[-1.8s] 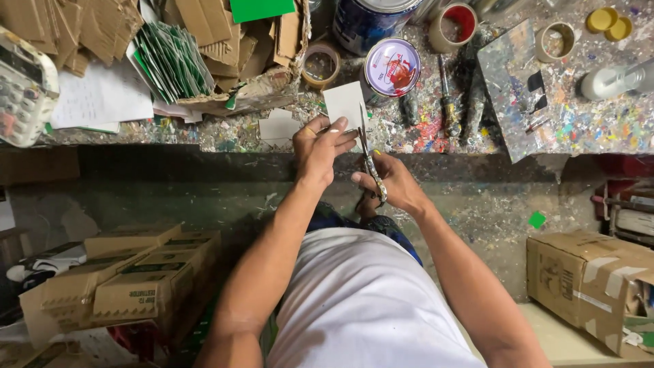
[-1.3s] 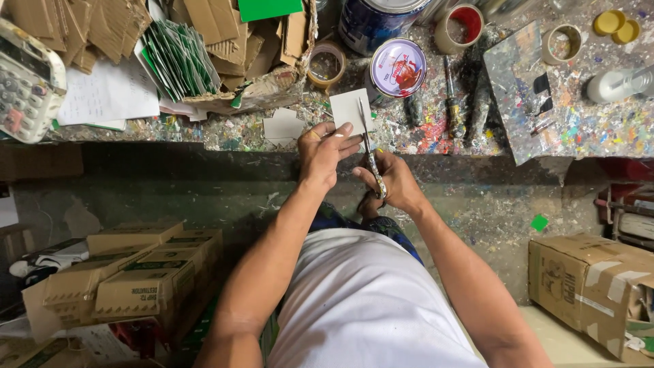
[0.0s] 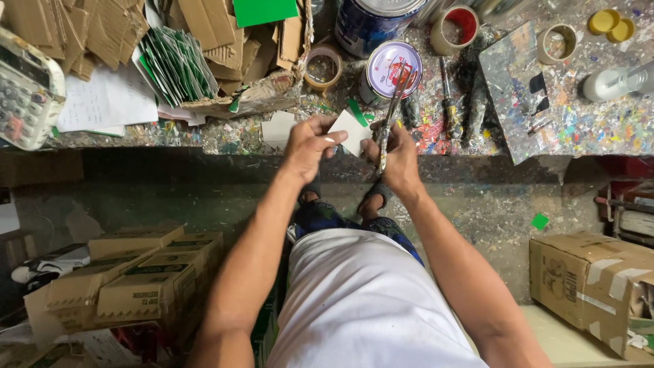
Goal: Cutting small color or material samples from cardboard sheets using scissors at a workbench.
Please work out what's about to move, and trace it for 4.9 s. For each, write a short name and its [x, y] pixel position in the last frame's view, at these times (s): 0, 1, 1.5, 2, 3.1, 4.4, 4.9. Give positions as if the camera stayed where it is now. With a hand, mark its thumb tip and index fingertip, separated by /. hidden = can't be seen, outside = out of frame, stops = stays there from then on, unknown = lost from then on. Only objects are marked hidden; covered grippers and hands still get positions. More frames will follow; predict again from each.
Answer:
paint-stained metal scissors: [388, 121] [361, 154] [363, 154] [368, 146] [361, 154] stops
white card with green back: [349, 132] [339, 123] [343, 126] [351, 130] [337, 135] [336, 122] [339, 124]
left hand: [348, 135]/[339, 121] [343, 121]/[328, 104] [347, 123]/[329, 104] [354, 126]/[338, 110] [349, 131]/[345, 126] [328, 112]/[321, 111] [331, 115]/[324, 112]
right hand: [360, 144]/[371, 129] [347, 179]/[360, 179] [350, 176]/[359, 177] [354, 163]/[361, 163] [356, 177]/[366, 178] [350, 178]/[359, 179] [349, 176]/[359, 178]

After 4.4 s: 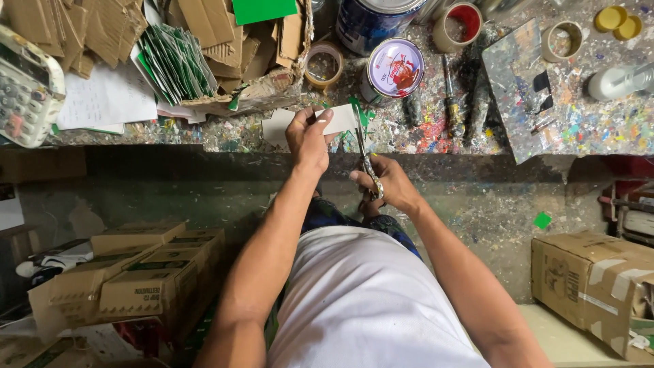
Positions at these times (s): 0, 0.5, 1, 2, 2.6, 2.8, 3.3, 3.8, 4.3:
paint-stained metal scissors: [364, 154] [365, 150] [365, 152] [379, 154] [376, 153] [378, 154] [377, 152] [377, 150] [368, 153]
white card with green back: [337, 120] [340, 122] [340, 123] [284, 126] stops
left hand: [329, 109]/[322, 108] [332, 113]/[325, 110] [333, 113]/[326, 111] [275, 129]/[265, 120] [193, 65]/[190, 66] [189, 71]/[194, 70] [189, 69]/[187, 68] [179, 65]/[184, 69] [232, 89]/[222, 69]
right hand: [351, 177]/[359, 178] [350, 174]/[359, 176] [351, 170]/[361, 173] [362, 171]/[373, 175] [363, 174]/[387, 179] [365, 176]/[385, 182] [364, 174]/[387, 179] [366, 176]/[372, 175] [350, 179]/[360, 175]

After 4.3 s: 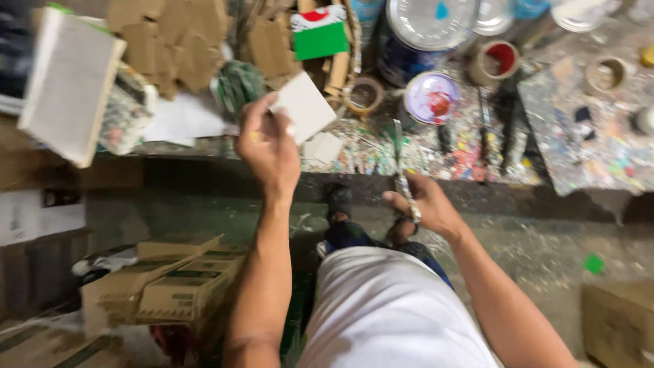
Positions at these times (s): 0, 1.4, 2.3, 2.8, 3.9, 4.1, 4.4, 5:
paint-stained metal scissors: [400, 174] [397, 177] [409, 158] [429, 143] [398, 176] [404, 175] [406, 168] [401, 178]
white card with green back: [302, 107] [378, 144] [374, 149] [390, 154] [379, 142] [387, 151] [391, 153] [369, 152]
left hand: [283, 111]/[277, 94] [384, 139]/[371, 137] [384, 143]/[378, 137] [394, 153]/[385, 144] [383, 138]/[377, 133] [392, 146]/[386, 140] [392, 146]/[386, 141] [381, 149]/[377, 139]
right hand: [382, 197]/[391, 194] [382, 196]/[391, 198] [386, 174]/[392, 173] [392, 165]/[403, 154] [383, 193]/[391, 195] [388, 191]/[395, 192] [391, 187]/[399, 189] [392, 200]/[399, 198]

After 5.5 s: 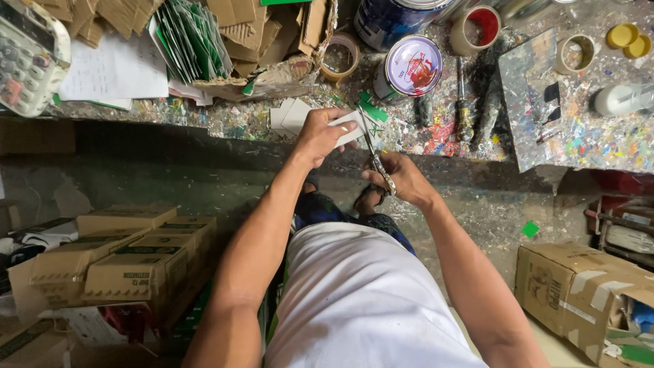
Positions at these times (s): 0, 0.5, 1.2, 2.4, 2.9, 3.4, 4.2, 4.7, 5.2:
paint-stained metal scissors: [373, 153] [374, 151] [387, 155] [376, 153] [379, 154] [387, 127] [394, 122] stops
white card with green back: [347, 128] [350, 132] [342, 122] [352, 123] [336, 130] [300, 137] [290, 133] [284, 145] [346, 162]
left hand: [359, 124]/[355, 116] [362, 128]/[361, 121] [345, 111]/[332, 92] [344, 116]/[340, 117] [332, 123]/[323, 120] [300, 132]/[284, 121] [284, 124]/[253, 115] [277, 138]/[258, 134] [296, 141]/[287, 136]
right hand: [363, 177]/[372, 175] [364, 175]/[372, 173] [369, 173]/[376, 173] [360, 169]/[367, 172] [365, 170]/[374, 166] [399, 148]/[408, 131] [376, 146]/[382, 135] [360, 157]/[360, 150] [347, 159]/[351, 157]

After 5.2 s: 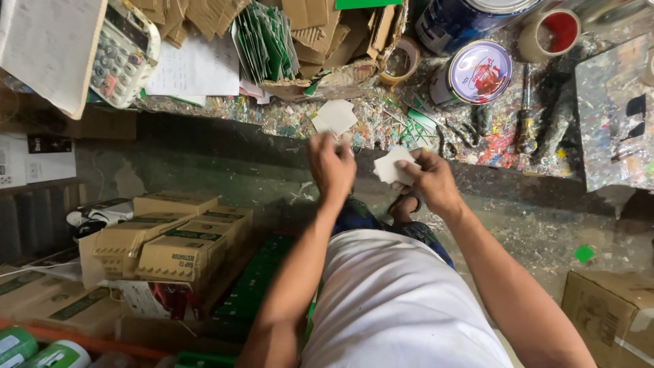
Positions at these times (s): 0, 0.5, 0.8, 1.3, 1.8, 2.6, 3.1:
white card with green back: [394, 166] [413, 160] [400, 143] hidden hidden hidden hidden
small stack of cut white cards: [334, 117] [348, 117] [354, 120] [337, 145] [285, 149] [318, 143] [379, 150]
green card with red and white logo: hidden hidden hidden hidden [279, 35] [371, 115] hidden
left hand: [346, 142]/[337, 136] [356, 132]/[332, 109] [357, 130]/[349, 124] [336, 149]/[314, 131] [287, 155]/[276, 138] [317, 138]/[317, 125] [378, 155]/[354, 132]
right hand: [397, 163]/[400, 161] [417, 161]/[422, 156] [405, 144]/[408, 139] [357, 112]/[364, 111] [288, 2]/[295, 17] [391, 112]/[392, 99] [382, 160]/[390, 144]

